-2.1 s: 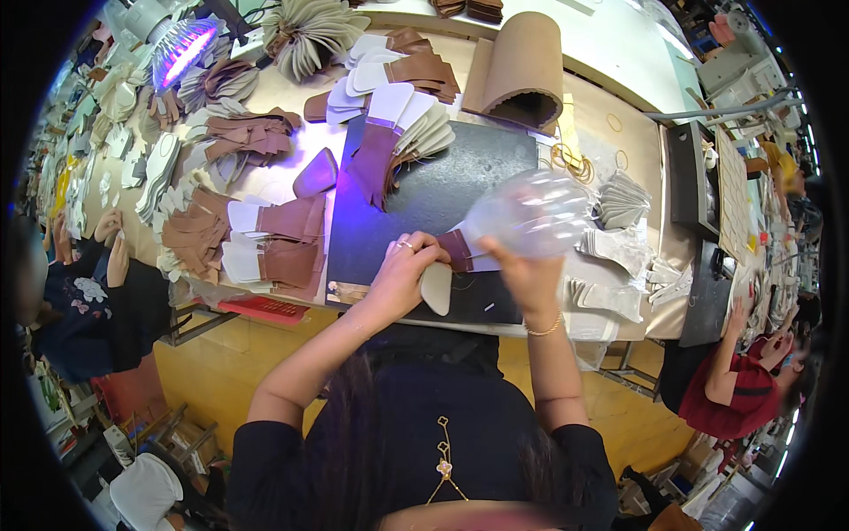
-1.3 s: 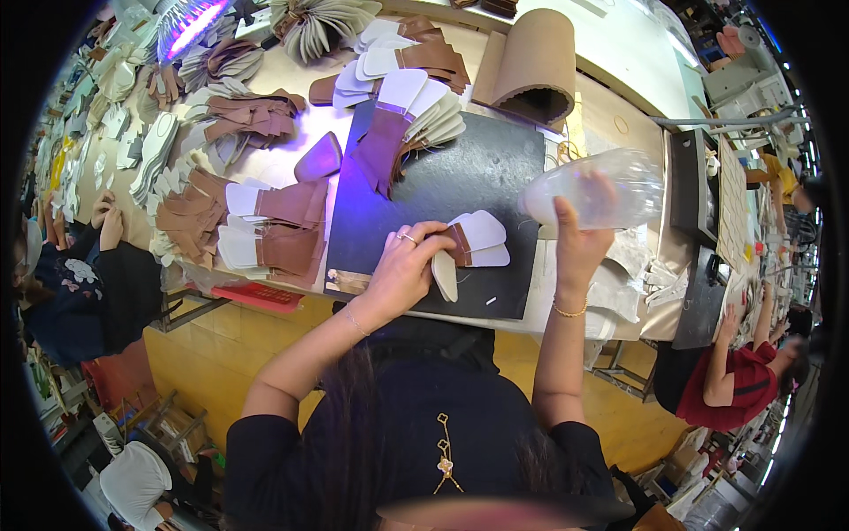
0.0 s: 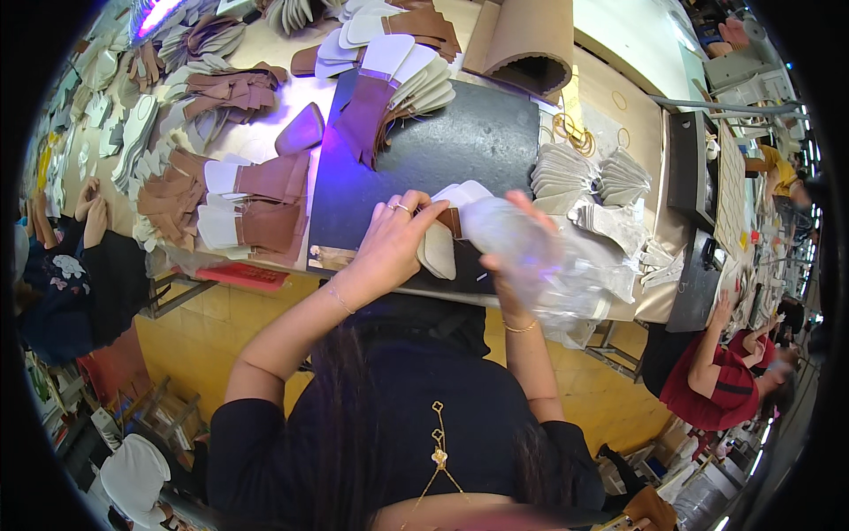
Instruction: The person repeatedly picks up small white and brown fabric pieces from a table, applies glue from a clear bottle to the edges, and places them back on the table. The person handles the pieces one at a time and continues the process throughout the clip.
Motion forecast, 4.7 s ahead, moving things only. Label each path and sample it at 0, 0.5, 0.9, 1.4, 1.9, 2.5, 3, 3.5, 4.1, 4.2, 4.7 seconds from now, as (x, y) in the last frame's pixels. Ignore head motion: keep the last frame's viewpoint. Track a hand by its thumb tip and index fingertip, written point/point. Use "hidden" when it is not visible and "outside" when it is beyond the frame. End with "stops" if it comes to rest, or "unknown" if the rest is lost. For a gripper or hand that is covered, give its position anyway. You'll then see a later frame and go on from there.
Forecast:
clear plastic glue bottle: (531, 255) (611, 249) (565, 236) (552, 215) (583, 206) (581, 210) (517, 189) (605, 213) (604, 224) (600, 223) (579, 216)
left hand: (423, 246)/(444, 204) (426, 243)/(442, 216) (415, 261)/(437, 249) (419, 254)/(434, 236) (419, 250)/(439, 230) (422, 254)/(436, 226) (425, 258)/(441, 231) (425, 256)/(452, 213) (433, 246)/(439, 212) (429, 249)/(437, 220) (425, 256)/(443, 233)
right hand: (482, 259)/(536, 201) (574, 252)/(625, 207) (499, 250)/(558, 184) (503, 212)/(531, 181) (534, 205)/(585, 175) (528, 204)/(573, 175) (472, 200)/(508, 161) (556, 209)/(605, 178) (548, 221)/(610, 186) (550, 224)/(602, 188) (535, 212)/(568, 191)

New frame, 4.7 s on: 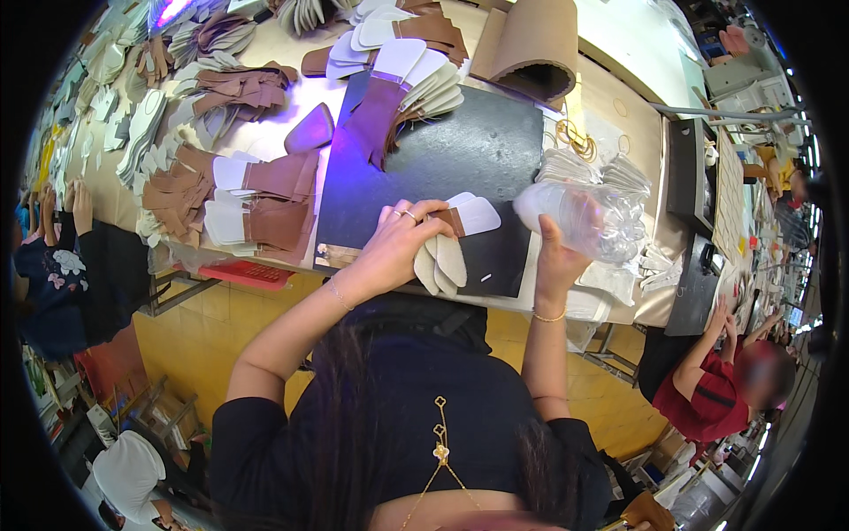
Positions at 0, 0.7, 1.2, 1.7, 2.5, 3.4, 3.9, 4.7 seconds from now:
clear plastic glue bottle: (581, 219) (582, 192) (531, 220) (491, 213) (612, 203) (600, 204) (594, 223) (557, 168)
bundle of white and brown fabric pieces: (450, 224) (444, 228) (439, 227) (434, 246) (457, 222) (258, 184) stops
left hand: (430, 257)/(448, 234) (435, 259)/(452, 221) (424, 255)/(447, 239) (428, 262)/(446, 239) (442, 234)/(442, 213) (249, 199)/(206, 172) (414, 109)/(375, 83) (381, 92)/(368, 78)
right hand: (539, 214)/(571, 195) (519, 193)/(557, 170) (471, 226)/(521, 182) (456, 218)/(487, 182) (582, 201)/(617, 186) (570, 211)/(600, 174) (567, 235)/(597, 191) (586, 197)/(523, 135)

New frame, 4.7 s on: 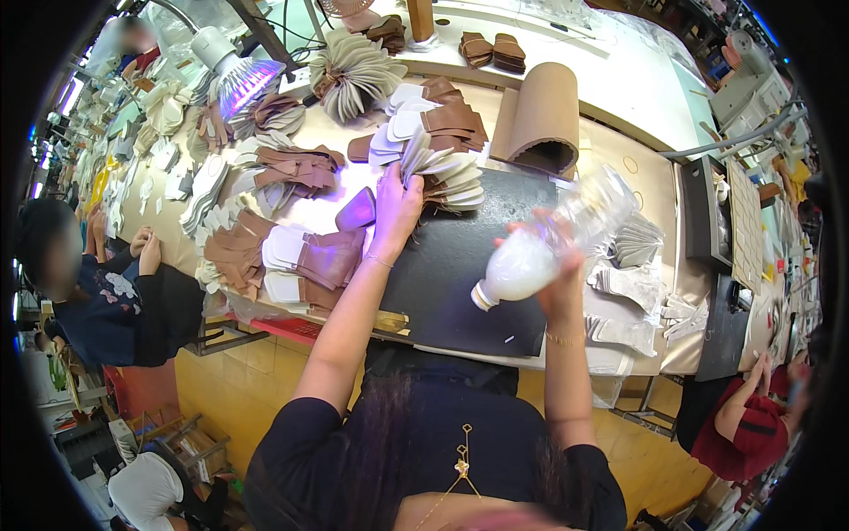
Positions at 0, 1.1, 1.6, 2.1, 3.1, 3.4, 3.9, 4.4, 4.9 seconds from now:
clear plastic glue bottle: (557, 236) (648, 258) (577, 275) (535, 258) (540, 323) (598, 296) (548, 278) (573, 285) (523, 287)
bundle of white and brown fabric pieces: (419, 166) (476, 282) (472, 283) (469, 286) (472, 284) (477, 287) (475, 289) (472, 287) (465, 288)
left hand: (415, 177)/(404, 164) (476, 324)/(464, 247) (467, 307)/(464, 265) (471, 289)/(468, 267) (465, 303)/(466, 296) (464, 304)/(469, 291) (467, 305)/(474, 280) (465, 313)/(465, 300) (466, 315)/(468, 298)
right hand: (581, 259)/(530, 211) (682, 269)/(638, 219) (524, 289)/(569, 246) (488, 279)/(516, 239) (484, 332)/(533, 276) (562, 287)/(600, 262) (493, 289)/(530, 247) (516, 298)/(552, 255) (477, 302)/(507, 251)

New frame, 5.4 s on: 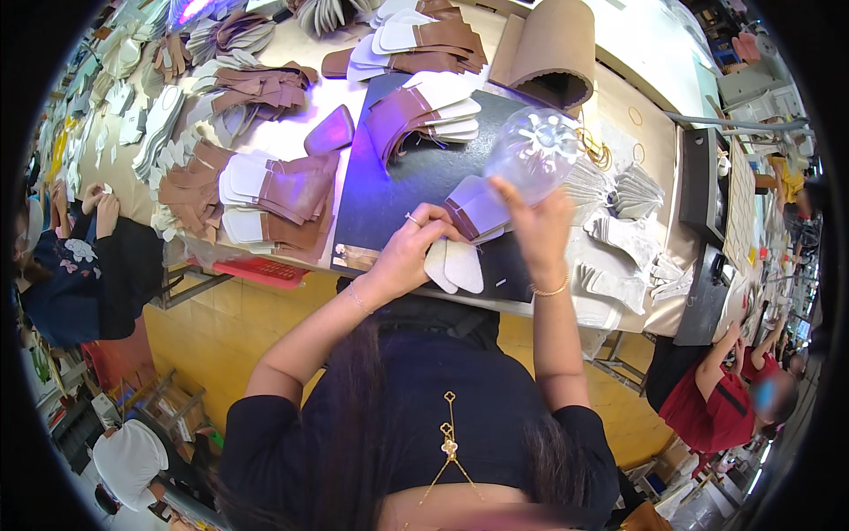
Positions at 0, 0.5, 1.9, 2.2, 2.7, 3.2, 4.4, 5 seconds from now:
clear plastic glue bottle: (533, 157) (603, 215) (591, 173) (583, 213) (615, 245) (549, 239) (510, 279) (573, 224)
left hand: (456, 260)/(458, 238) (454, 253)/(459, 224) (459, 255)/(461, 228) (458, 255)/(465, 229) (451, 259)/(462, 227) (444, 269)/(447, 254) (446, 274)/(453, 255) (452, 268)/(456, 245)
right hand: (491, 180)/(528, 157) (564, 211)/(605, 186) (543, 180)/(579, 158) (529, 219)/(569, 193) (579, 247)/(622, 212) (512, 235)/(539, 197) (469, 274)/(512, 217) (507, 225)/(553, 192)

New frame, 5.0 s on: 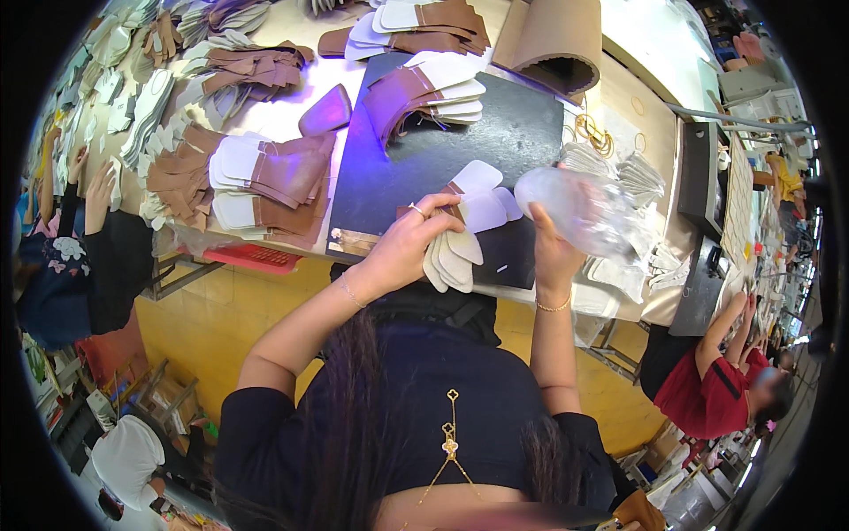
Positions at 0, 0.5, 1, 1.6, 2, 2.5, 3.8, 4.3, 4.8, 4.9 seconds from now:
clear plastic glue bottle: (578, 211) (595, 222) (568, 220) (554, 195) (561, 180) (548, 220) (610, 229) (617, 232) (644, 240) (640, 237)
bundle of white and brown fabric pieces: (455, 212) (457, 213) (453, 214) (458, 209) (463, 212) (462, 210) (468, 228) (467, 226) (463, 243) (446, 232)
left hand: (452, 253)/(457, 230) (455, 259)/(464, 226) (441, 266)/(459, 241) (459, 256)/(467, 222) (452, 259)/(467, 227) (458, 257)/(467, 217) (450, 236)/(450, 212) (453, 234)/(464, 202) (462, 247)/(458, 219) (452, 242)/(442, 214)
right hand: (511, 210)/(558, 177) (545, 219)/(592, 187) (508, 212)/(541, 181) (498, 203)/(541, 167) (503, 186)/(538, 152) (500, 223)/(542, 179) (559, 221)/(612, 194) (569, 220)/(611, 201) (625, 240)/(650, 215) (623, 236)/(649, 214)

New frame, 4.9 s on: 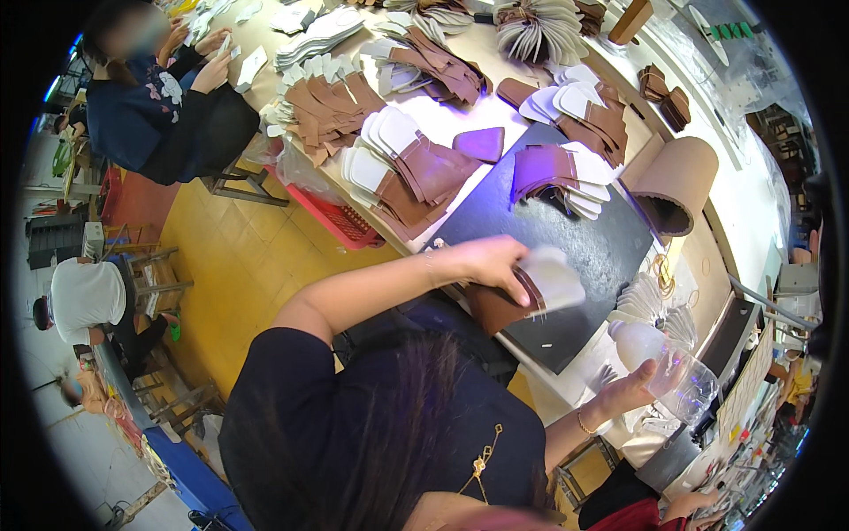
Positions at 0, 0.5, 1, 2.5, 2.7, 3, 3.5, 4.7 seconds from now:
clear plastic glue bottle: (663, 369) (641, 301) (647, 309) (643, 328) (642, 336) (644, 333) (643, 332) (649, 338)
bundle of white and brown fabric pieces: (523, 292) (416, 166) (409, 172) (413, 164) (417, 164) (418, 165) (423, 168) (472, 78)
left hand: (521, 302)/(523, 276) (420, 177)/(416, 165) (381, 154)/(345, 116) (388, 158)/(364, 148) (405, 146)/(375, 134) (406, 153)/(375, 129) (408, 164)/(385, 136) (428, 53)/(435, 51)
right hand: (653, 361)/(677, 356) (620, 310)/(654, 281) (622, 312)/(658, 285) (616, 339)/(655, 302) (619, 346)/(657, 310) (622, 345)/(657, 308) (622, 345)/(656, 307) (627, 350)/(663, 311)

